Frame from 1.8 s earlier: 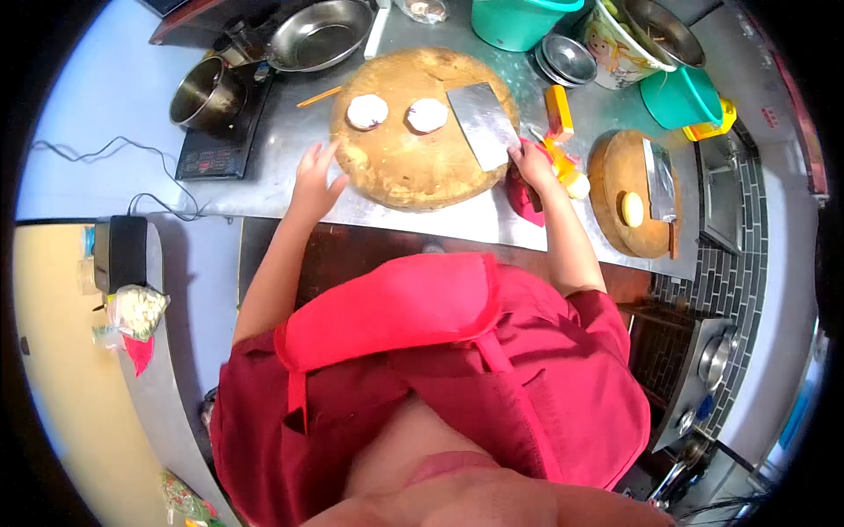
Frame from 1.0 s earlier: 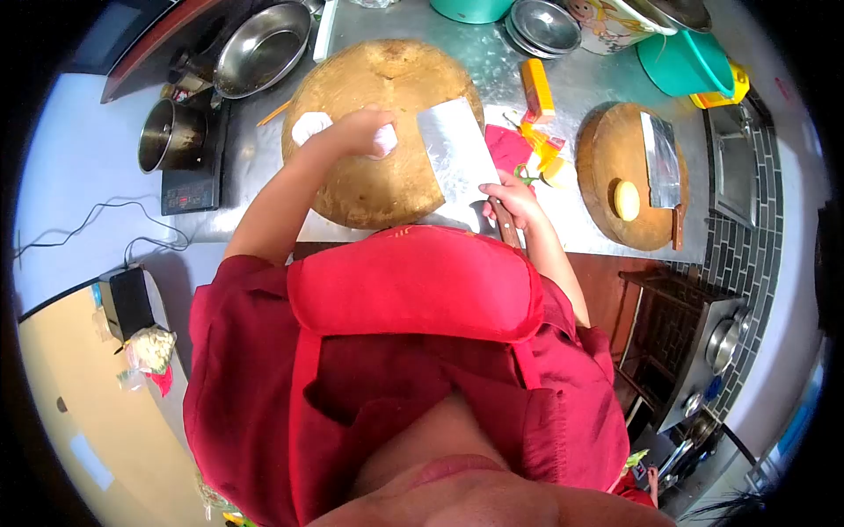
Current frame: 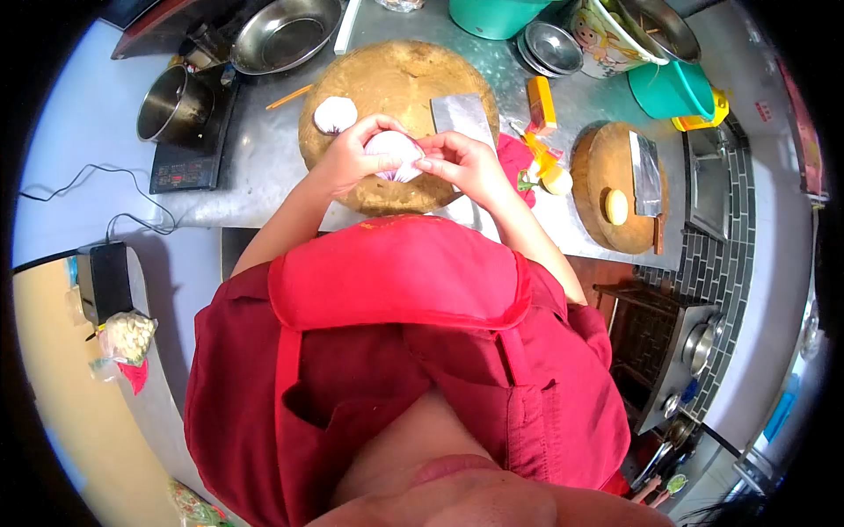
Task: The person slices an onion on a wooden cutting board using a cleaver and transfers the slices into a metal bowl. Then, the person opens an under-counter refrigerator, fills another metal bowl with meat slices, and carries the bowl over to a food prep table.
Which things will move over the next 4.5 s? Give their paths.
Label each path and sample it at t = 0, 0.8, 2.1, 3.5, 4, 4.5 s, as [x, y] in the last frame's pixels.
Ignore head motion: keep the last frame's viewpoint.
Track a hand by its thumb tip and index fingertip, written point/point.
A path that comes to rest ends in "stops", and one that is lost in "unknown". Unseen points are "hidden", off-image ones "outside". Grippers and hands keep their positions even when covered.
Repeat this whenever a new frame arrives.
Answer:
red onion half: [393, 154] [394, 161] [396, 165] [395, 141] [411, 146] [387, 154]
left hand: [400, 163]/[401, 133] [405, 170]/[405, 141] [408, 167]/[401, 144] [393, 131]/[388, 117] [412, 164]/[412, 131] [388, 176]/[387, 129]
right hand: [422, 163]/[421, 147] [428, 166]/[419, 158] [418, 173]/[413, 157] [417, 156]/[416, 135] [439, 144]/[439, 125] [445, 137]/[445, 131]

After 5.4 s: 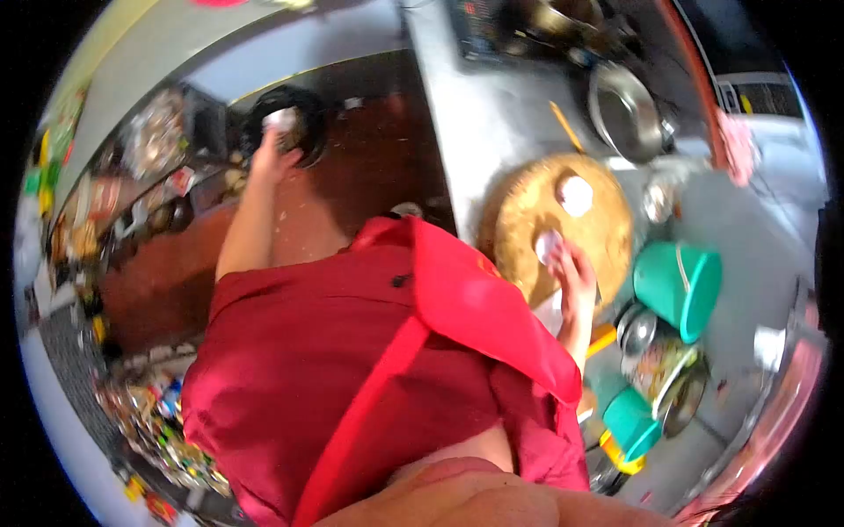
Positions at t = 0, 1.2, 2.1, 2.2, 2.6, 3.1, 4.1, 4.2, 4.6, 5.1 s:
red onion half: [574, 195] [538, 219] [531, 223] [535, 220] [538, 230] [543, 232] [547, 227] [547, 224] [560, 219] [532, 222]
left hand: [274, 127]/[280, 132] [543, 204]/[552, 199] [540, 216]/[563, 208] [540, 215]/[557, 210] [545, 227]/[559, 222] [549, 230]/[563, 223] [550, 232]/[560, 226] [553, 227]/[562, 220] [549, 215]/[578, 209] [554, 192]/[571, 190]
right hand: [566, 255]/[565, 243] [544, 242]/[577, 203] [542, 252]/[566, 214] [544, 244]/[577, 213] [551, 229]/[565, 224] [555, 230]/[568, 227] [571, 231]/[573, 225] [574, 229]/[574, 220] [559, 224]/[583, 215] [527, 238]/[556, 210]

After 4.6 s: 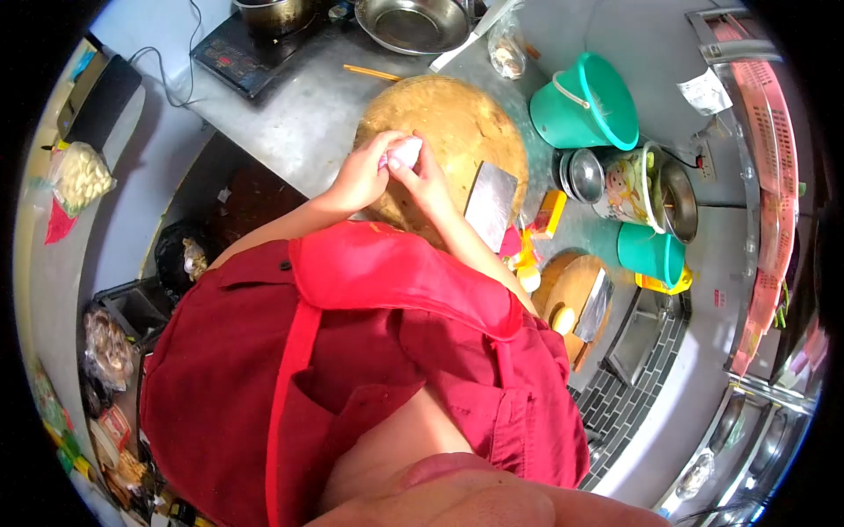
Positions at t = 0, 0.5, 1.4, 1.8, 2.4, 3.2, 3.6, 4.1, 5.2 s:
red onion half: hidden [435, 172] [435, 172] [435, 172] [435, 172] [436, 178] [419, 190] [386, 186] [411, 209]
red onion half: [404, 153] [383, 176] [394, 195] [408, 190] [400, 119] [393, 111] stops
cleaver with wooden handle: [491, 206] [491, 206] [491, 206] [491, 206] [491, 206] [491, 206] [491, 206] [487, 218] [453, 210]
small metal bowl: [585, 175] [585, 175] [585, 175] [585, 175] [590, 177] [592, 173] [553, 153] [479, 145] [479, 145]
left hand: [382, 161]/[400, 134] [368, 141]/[380, 127] [185, 210]/[174, 210] [406, 197]/[423, 161] [407, 127]/[428, 102] [451, 178]/[480, 163] [427, 193]/[454, 173] [394, 204]/[406, 171] [414, 212]/[434, 207]
right hand: [391, 162]/[416, 133] [377, 196]/[387, 152] [397, 192]/[392, 188] [424, 180]/[435, 165] [581, 188]/[579, 189] [593, 185]/[598, 184] [550, 183]/[554, 179] [493, 229]/[514, 224] [480, 257]/[488, 249]

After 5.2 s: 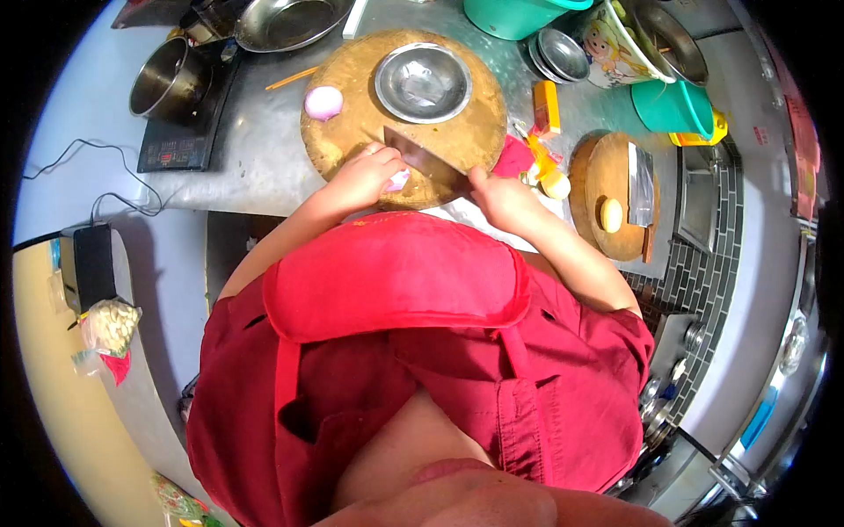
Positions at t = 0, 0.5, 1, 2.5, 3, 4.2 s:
red onion half: [394, 178] [395, 176] [394, 176] [387, 182] [384, 185] [374, 187]
right hand: [476, 196]/[481, 184] [472, 187]/[480, 174] [469, 185]/[472, 175] [458, 194]/[463, 178] [461, 190]/[466, 171] [461, 181]/[466, 167]

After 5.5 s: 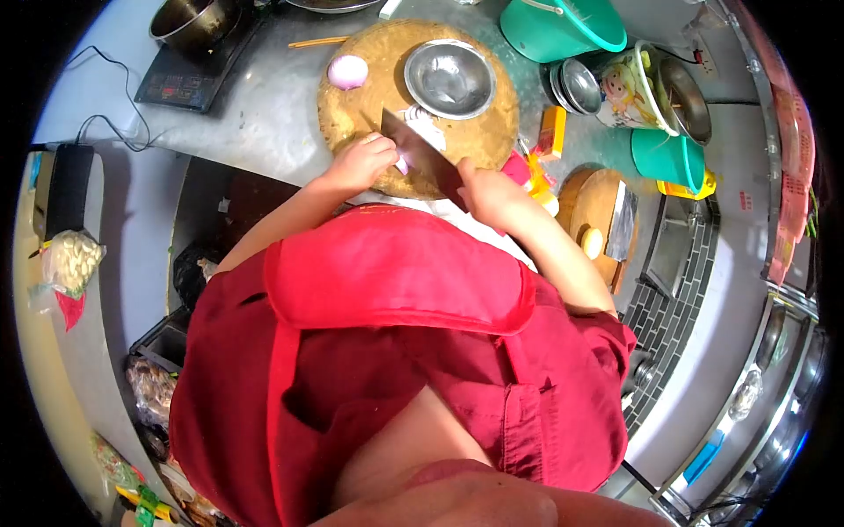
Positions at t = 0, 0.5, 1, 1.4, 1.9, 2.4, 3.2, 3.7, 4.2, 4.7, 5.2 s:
red onion half: [400, 161] [396, 165] [394, 163] [390, 164] [440, 134] stops
red onion half: [347, 72] [347, 72] [347, 72] [347, 72] [353, 74] [391, 156] [395, 162] stops
cleaver with wooden handle: [423, 155] [416, 160] [427, 160] [415, 157] [408, 175] [438, 149] [434, 149] [422, 153] [428, 153] [424, 155] [414, 156]
left hand: [389, 165]/[393, 161] [389, 163]/[393, 158] [389, 164]/[393, 159] [387, 164]/[391, 160] [349, 87]/[357, 59] [396, 172]/[398, 141] [384, 169]/[406, 158] [386, 167]/[404, 156] [385, 170]/[402, 158] stops
right hand: [460, 192]/[470, 177] [451, 194]/[461, 181] [462, 198]/[474, 183] [445, 191]/[457, 178] [454, 204]/[459, 188] [465, 191]/[475, 174] [483, 187]/[482, 177] [461, 189]/[463, 178] [472, 189]/[468, 176] [464, 187]/[463, 174] [446, 196]/[451, 177]

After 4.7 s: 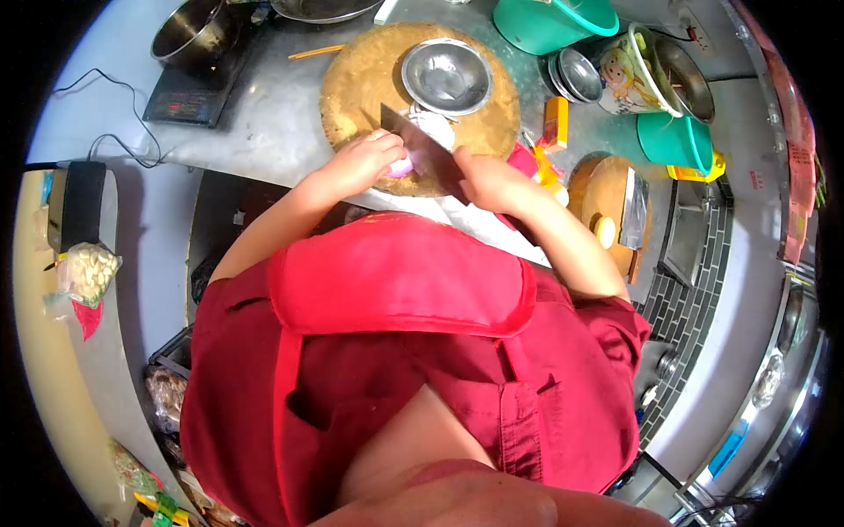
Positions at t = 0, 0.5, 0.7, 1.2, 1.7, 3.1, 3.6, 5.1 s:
red onion half: [434, 129] [434, 129] [434, 129] [434, 129] [434, 129] [434, 129] [434, 129] [463, 153]
red onion half: [400, 163] [397, 165] [398, 164] [397, 164] [396, 165] [401, 161] [400, 163] [452, 156]
cleaver with wooden handle: [425, 150] [416, 153] [427, 144] [413, 152] [419, 145] [415, 149] [407, 150] [479, 157]
left hand: [387, 170]/[401, 159] [388, 171]/[400, 160] [387, 170]/[398, 160] [386, 171]/[395, 162] [386, 170]/[396, 160] [390, 165]/[394, 158] [389, 167]/[392, 160] [450, 168]/[459, 149]
right hand: [467, 179]/[465, 166] [451, 190]/[454, 171] [465, 182]/[469, 162] [457, 181]/[456, 168] [460, 181]/[464, 163] [450, 181]/[457, 165] [445, 186]/[447, 171] [492, 177]/[494, 170]

